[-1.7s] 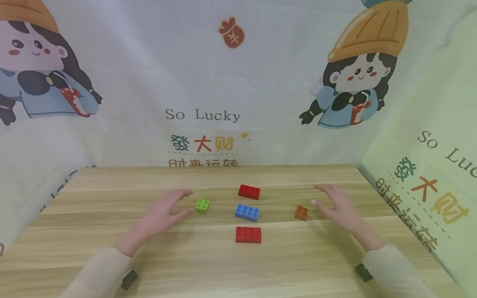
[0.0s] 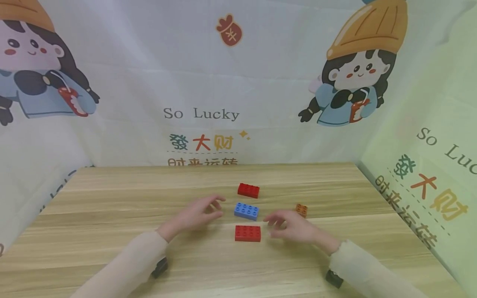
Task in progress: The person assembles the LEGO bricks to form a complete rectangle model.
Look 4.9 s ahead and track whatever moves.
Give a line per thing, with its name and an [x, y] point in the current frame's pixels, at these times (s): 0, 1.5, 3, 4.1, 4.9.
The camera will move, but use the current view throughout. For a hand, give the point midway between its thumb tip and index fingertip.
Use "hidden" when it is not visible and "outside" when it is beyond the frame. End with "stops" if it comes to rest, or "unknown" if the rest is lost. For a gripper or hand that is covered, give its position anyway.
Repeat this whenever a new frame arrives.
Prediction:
blue long LEGO brick: [247, 211] [247, 211] [239, 219] [235, 226] [238, 226]
red long LEGO brick: [247, 233] [248, 233] [260, 231] [263, 225] [263, 225]
left hand: [220, 203] [233, 203] [225, 213] [220, 220] [223, 221]

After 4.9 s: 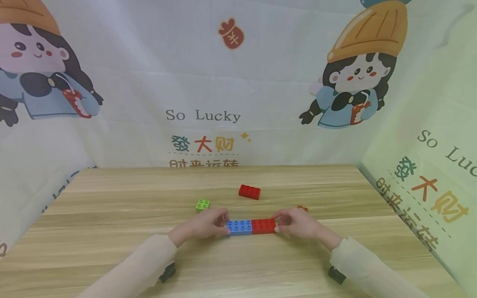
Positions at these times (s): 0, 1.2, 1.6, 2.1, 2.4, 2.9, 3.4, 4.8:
right hand: [266, 219] [266, 215] [264, 199] [259, 186] [256, 185] [251, 186] [247, 186] [245, 189]

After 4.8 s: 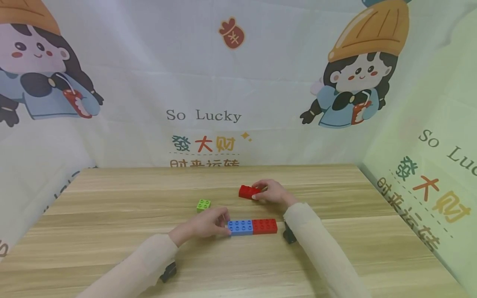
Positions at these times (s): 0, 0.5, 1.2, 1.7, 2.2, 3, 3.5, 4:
red long LEGO brick: [250, 193] [249, 189] [259, 192] [263, 201] [265, 208] [258, 220] [255, 222] [253, 222]
right hand: [246, 189] [246, 185] [254, 188] [259, 196] [260, 203] [254, 213] [252, 215] [250, 215]

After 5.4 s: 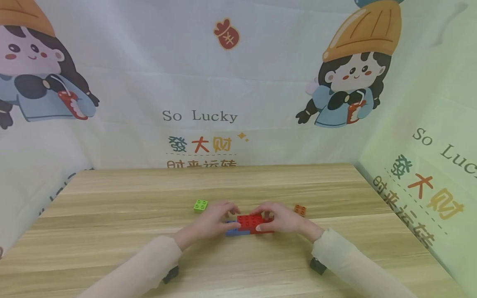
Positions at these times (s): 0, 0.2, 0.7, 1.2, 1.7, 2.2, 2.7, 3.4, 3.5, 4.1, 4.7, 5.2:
right hand: [246, 215] [246, 215] [250, 214] [250, 214] [250, 214] [250, 214] [250, 215] [250, 215] [250, 215] [250, 216] [255, 209] [276, 200]

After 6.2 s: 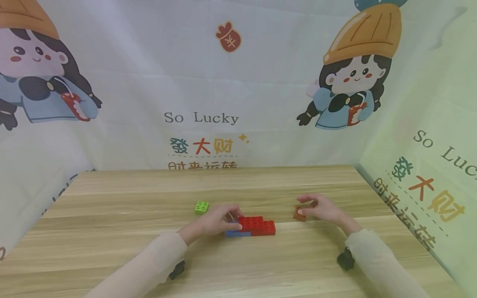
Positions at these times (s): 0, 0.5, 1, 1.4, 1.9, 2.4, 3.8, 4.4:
orange square LEGO brick: [300, 214] [299, 213] [301, 211] [301, 213] [299, 214] [295, 217] [277, 224] [271, 223]
right hand: [289, 201] [289, 204] [288, 207] [288, 208] [286, 209] [284, 212] [266, 218] [260, 217]

